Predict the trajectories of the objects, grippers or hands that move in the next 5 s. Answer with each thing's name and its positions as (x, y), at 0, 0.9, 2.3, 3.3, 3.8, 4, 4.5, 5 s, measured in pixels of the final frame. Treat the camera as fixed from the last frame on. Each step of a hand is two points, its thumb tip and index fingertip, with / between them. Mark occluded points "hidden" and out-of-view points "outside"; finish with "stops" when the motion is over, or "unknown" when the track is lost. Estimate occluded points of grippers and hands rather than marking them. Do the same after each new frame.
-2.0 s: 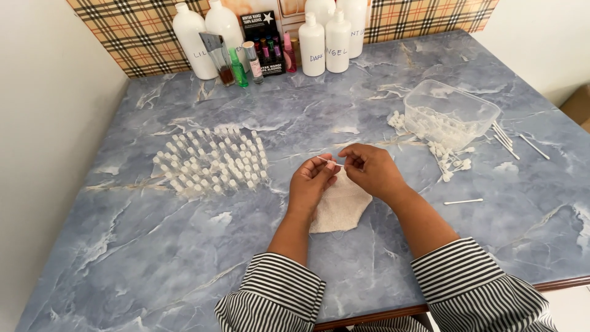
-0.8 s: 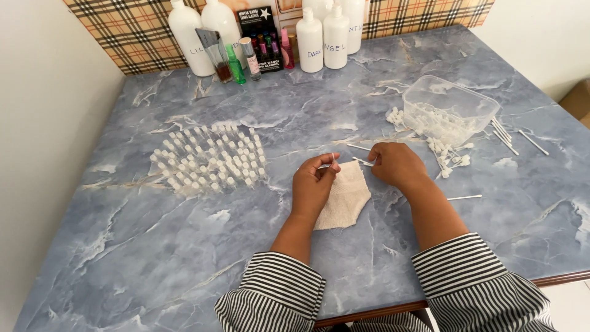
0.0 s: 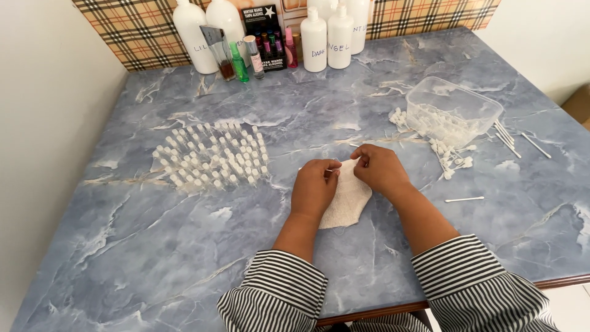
small clear vial with white cap: (330, 171) (336, 168) (337, 169) (337, 169) (337, 168) (336, 168) (333, 169) (326, 155)
left hand: (337, 172)/(338, 167) (336, 171)/(337, 164) (334, 172)/(336, 168) (334, 176)/(335, 168) (335, 173)/(337, 168) (334, 168)/(334, 168) (332, 172)/(332, 165) (322, 160)/(319, 152)
right hand: (360, 171)/(355, 161) (345, 175)/(336, 151) (347, 173)/(338, 145) (346, 173)/(337, 146) (346, 173)/(337, 147) (345, 172)/(336, 146) (347, 171)/(338, 148) (338, 166)/(335, 147)

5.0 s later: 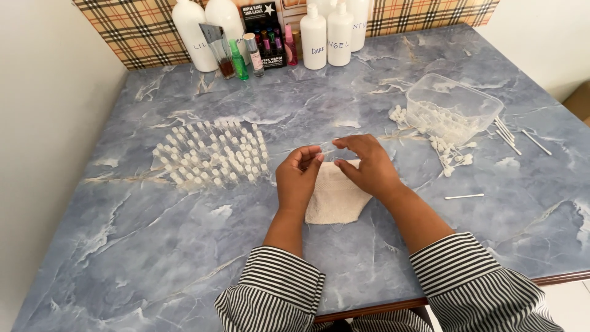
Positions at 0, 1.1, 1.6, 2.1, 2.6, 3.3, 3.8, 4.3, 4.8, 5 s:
small clear vial with white cap: (325, 151) (326, 147) (324, 153) (322, 152) (328, 137) stops
left hand: (321, 157)/(319, 149) (327, 160)/(325, 151) (327, 160)/(323, 152) (327, 160)/(324, 152) (328, 147)/(322, 132) (328, 146)/(322, 135) (324, 146)/(323, 136) (328, 146)/(324, 137) (320, 145)/(320, 133) (316, 143)/(315, 132)
right hand: (337, 162)/(334, 144) (328, 143)/(326, 134) (330, 151)/(324, 145) (330, 151)/(325, 149) (331, 137)/(333, 121) (332, 135)/(336, 121) (331, 139)/(334, 125) (332, 138)/(333, 122) (328, 141)/(329, 120) (330, 138)/(328, 122)

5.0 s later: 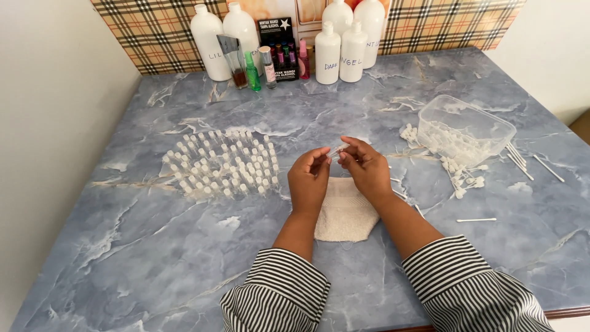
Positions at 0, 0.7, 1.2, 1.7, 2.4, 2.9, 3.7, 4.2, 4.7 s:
small clear vial with white cap: (337, 150) (335, 156) (337, 151) (336, 152) (337, 153) (320, 147) (240, 190) stops
left hand: (328, 159)/(327, 149) (336, 163)/(335, 151) (335, 161)/(333, 145) (332, 163)/(331, 146) (336, 162)/(334, 149) (316, 159)/(315, 142) (240, 203)/(236, 184) (242, 205)/(241, 193) (242, 205)/(238, 189)
right hand: (342, 155)/(341, 138) (337, 157)/(338, 149) (341, 156)/(346, 141) (341, 159)/(343, 139) (342, 160)/(339, 143) (322, 157)/(323, 137) (246, 198)/(247, 189) (246, 202)/(245, 194) (246, 198)/(246, 190)

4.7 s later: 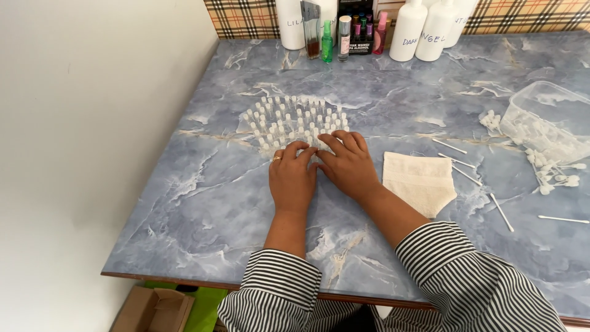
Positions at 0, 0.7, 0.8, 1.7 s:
left hand: (314, 167)/(314, 151) (314, 166)/(313, 150) (315, 165)/(313, 151) (411, 166)/(412, 148)
right hand: (319, 161)/(321, 153) (318, 160)/(321, 152) (319, 159)/(320, 153) (415, 163)/(412, 154)

